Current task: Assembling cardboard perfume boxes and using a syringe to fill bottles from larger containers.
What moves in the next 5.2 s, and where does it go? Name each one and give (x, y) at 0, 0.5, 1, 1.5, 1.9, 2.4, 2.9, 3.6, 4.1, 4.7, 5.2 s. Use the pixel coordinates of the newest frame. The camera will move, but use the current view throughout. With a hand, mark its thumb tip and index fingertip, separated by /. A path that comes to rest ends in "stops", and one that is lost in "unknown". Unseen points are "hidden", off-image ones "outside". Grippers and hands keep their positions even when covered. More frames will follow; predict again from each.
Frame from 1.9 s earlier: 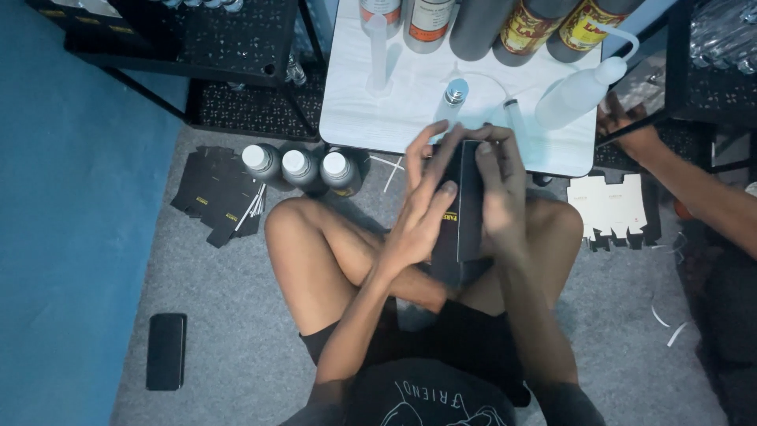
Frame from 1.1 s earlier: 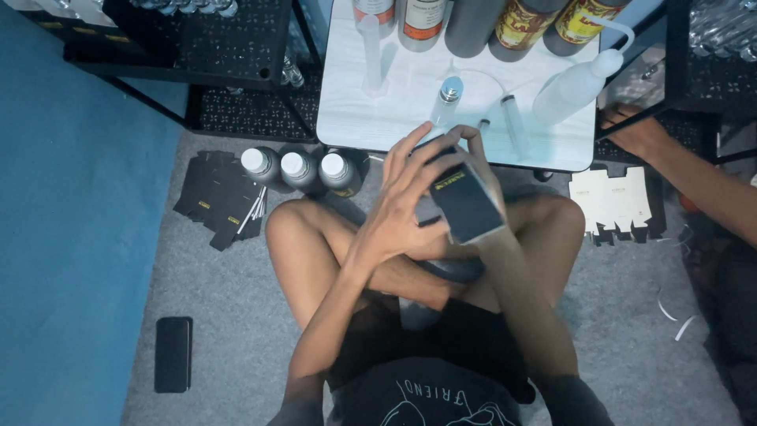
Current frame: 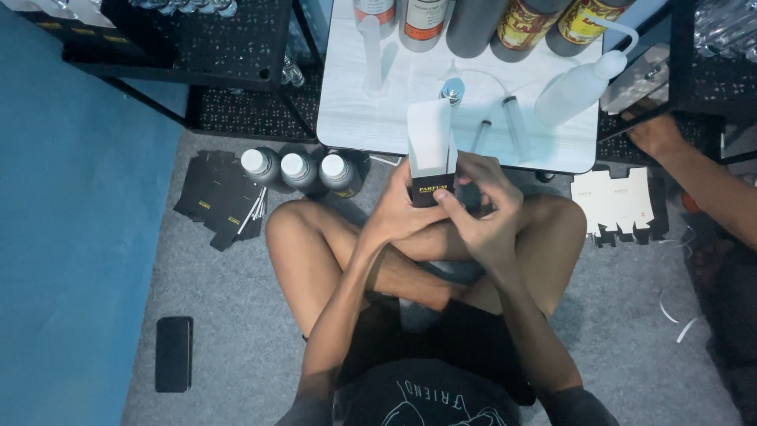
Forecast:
black cardboard perfume box: (432, 168) (430, 184) (431, 192) (436, 176) (468, 101) (474, 121) (468, 132) (445, 152) (446, 152) (414, 157) (420, 160)
left hand: (458, 207)/(446, 170) (462, 228)/(451, 193) (424, 242)/(447, 224) (417, 205)/(466, 187) (436, 193)/(423, 134) (431, 180)/(443, 150) (428, 190)/(435, 146) (449, 205)/(404, 143) (427, 212)/(385, 135) (452, 190)/(418, 137) (437, 179)/(419, 140)
right hand: (435, 191)/(453, 161) (458, 180)/(460, 161) (481, 179)/(459, 152) (484, 163)/(475, 144) (520, 100)/(516, 60) (528, 124)/(511, 99) (526, 133)/(510, 111) (495, 156)/(500, 132) (498, 139)/(487, 99) (443, 189)/(455, 120) (431, 182)/(432, 136)

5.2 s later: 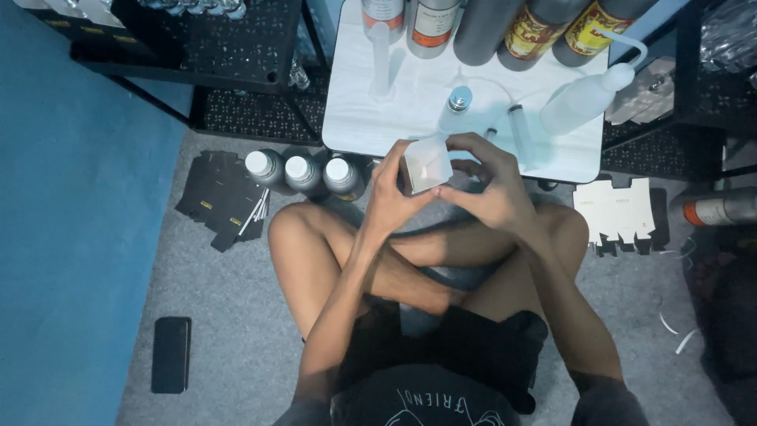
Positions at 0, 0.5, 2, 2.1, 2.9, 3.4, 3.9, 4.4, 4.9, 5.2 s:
black cardboard perfume box: (425, 167) (420, 155) (413, 149) (413, 149) (422, 168) (401, 208) (381, 186) (422, 161) (424, 171) (429, 180)
white adhesive backing strip: hidden hidden hidden hidden hidden hidden hidden (448, 158) (442, 183) (444, 199)
left hand: (441, 186)/(424, 147) (435, 185)/(417, 142) (428, 174)/(399, 125) (427, 174)/(397, 128) (437, 165)/(427, 147) (442, 216)/(408, 182) (417, 235)/(382, 154) (459, 215)/(388, 122) (442, 223)/(403, 135) (424, 232)/(407, 138)
right hand: (435, 189)/(438, 144) (425, 178)/(433, 133) (421, 171)/(437, 120) (420, 171)/(434, 127) (426, 177)/(437, 149) (430, 216)/(429, 196) (423, 235)/(431, 187) (416, 224)/(437, 191) (442, 205)/(450, 158) (473, 173)/(470, 154)

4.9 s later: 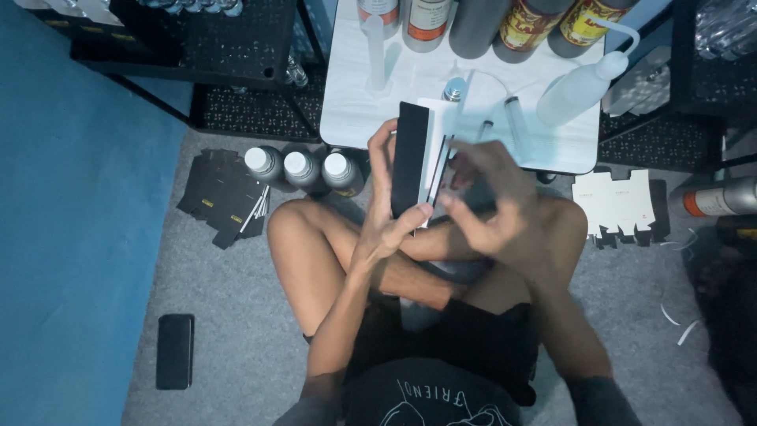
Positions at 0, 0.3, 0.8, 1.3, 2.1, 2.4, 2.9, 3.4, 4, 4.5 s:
black cardboard perfume box: (421, 160) (426, 169) (438, 157) (451, 164) (445, 157) stops
white adhesive backing strip: (439, 172) (441, 188) (419, 170) (421, 170) (415, 164) (416, 165) hidden hidden hidden (412, 171)
left hand: (439, 211)/(401, 125) (421, 221)/(404, 127) (420, 201)/(413, 205) (454, 210)/(446, 197) (447, 200)/(446, 202) (454, 201)/(445, 207) (452, 196)/(437, 209) (449, 194)/(438, 208) (445, 190)/(437, 204) (452, 194)/(448, 204)
right hand: (439, 194)/(447, 145) (470, 162)/(467, 142) (460, 190)/(465, 178) (454, 205)/(454, 197) (453, 206)/(458, 203) (462, 196)/(462, 192) (448, 211)/(446, 202) (449, 209)/(450, 201) (446, 215)/(445, 203) (462, 193)/(454, 196)

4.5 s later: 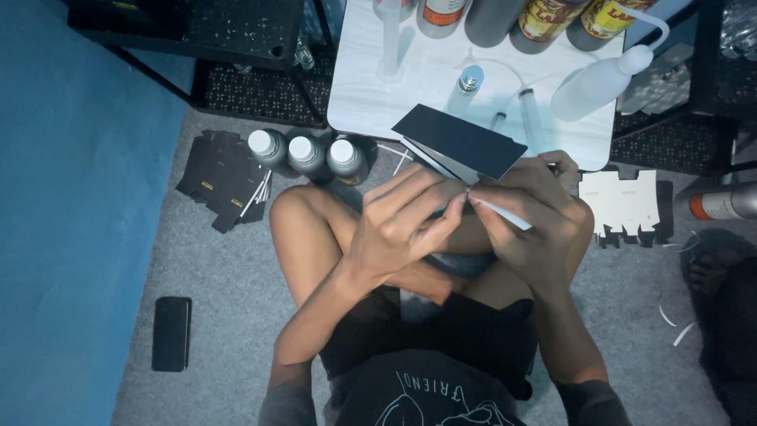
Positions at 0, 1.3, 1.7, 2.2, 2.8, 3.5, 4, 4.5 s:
black cardboard perfume box: (460, 148) (512, 152) (489, 151) (487, 164) (500, 184) (494, 191) (498, 202) (493, 208)
white adhesive backing strip: (433, 162) (339, 166) (396, 150) stops
left hand: (468, 189)/(463, 199) (309, 157)/(309, 155) (385, 166)/(393, 158) (406, 221)/(403, 191) (475, 212)/(455, 157) (459, 214)/(451, 181) (466, 243)/(431, 220) (465, 253)/(436, 236)
right hand: (475, 188)/(467, 191) (538, 185)/(542, 173) (509, 174)/(513, 172) (504, 190)/(517, 191) (528, 194)/(552, 187) (524, 199)/(545, 166) (515, 207)/(510, 197) (527, 229)/(504, 203)

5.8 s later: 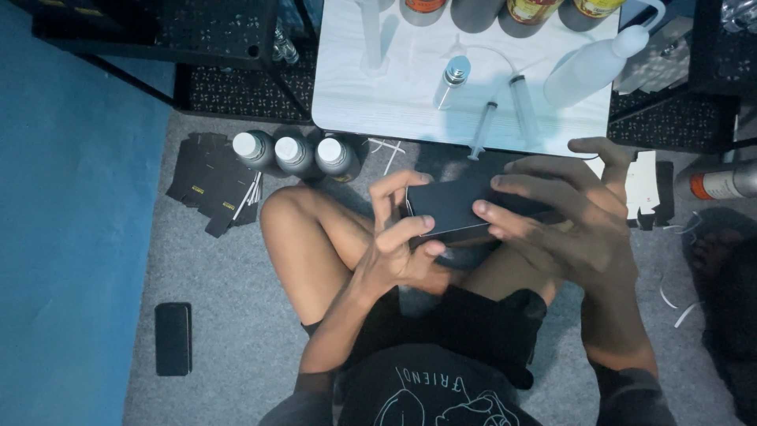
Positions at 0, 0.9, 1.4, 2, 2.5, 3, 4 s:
black cardboard perfume box: (470, 207) (470, 212) (456, 209) (463, 203) (467, 192) (473, 182) (467, 189)
left hand: (446, 239)/(426, 219) (445, 245)/(448, 221) (418, 230)/(414, 209) (390, 191)/(406, 174) (464, 221)/(433, 162) (474, 209)/(454, 144) (449, 193)/(455, 167)
right hand: (486, 225)/(477, 219) (481, 240)/(468, 219) (485, 230)/(479, 212) (476, 266)/(485, 176) (458, 228)/(502, 148) (449, 208)/(463, 177) (492, 167)/(494, 164)

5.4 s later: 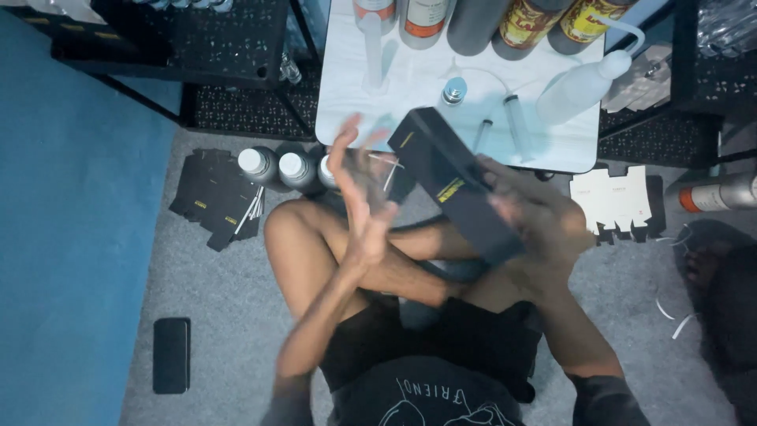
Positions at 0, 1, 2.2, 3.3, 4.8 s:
black cardboard perfume box: (450, 180) (416, 184) (420, 178) (425, 187) (414, 149)
left hand: (405, 204)/(356, 128) (458, 213)/(388, 128) (451, 201)/(405, 133) (437, 193)/(402, 128) (429, 183)/(425, 143)
right hand: (474, 224)/(493, 206) (457, 213)/(459, 202) (446, 205)/(464, 189) (425, 214)/(427, 191) (453, 125)/(494, 58)

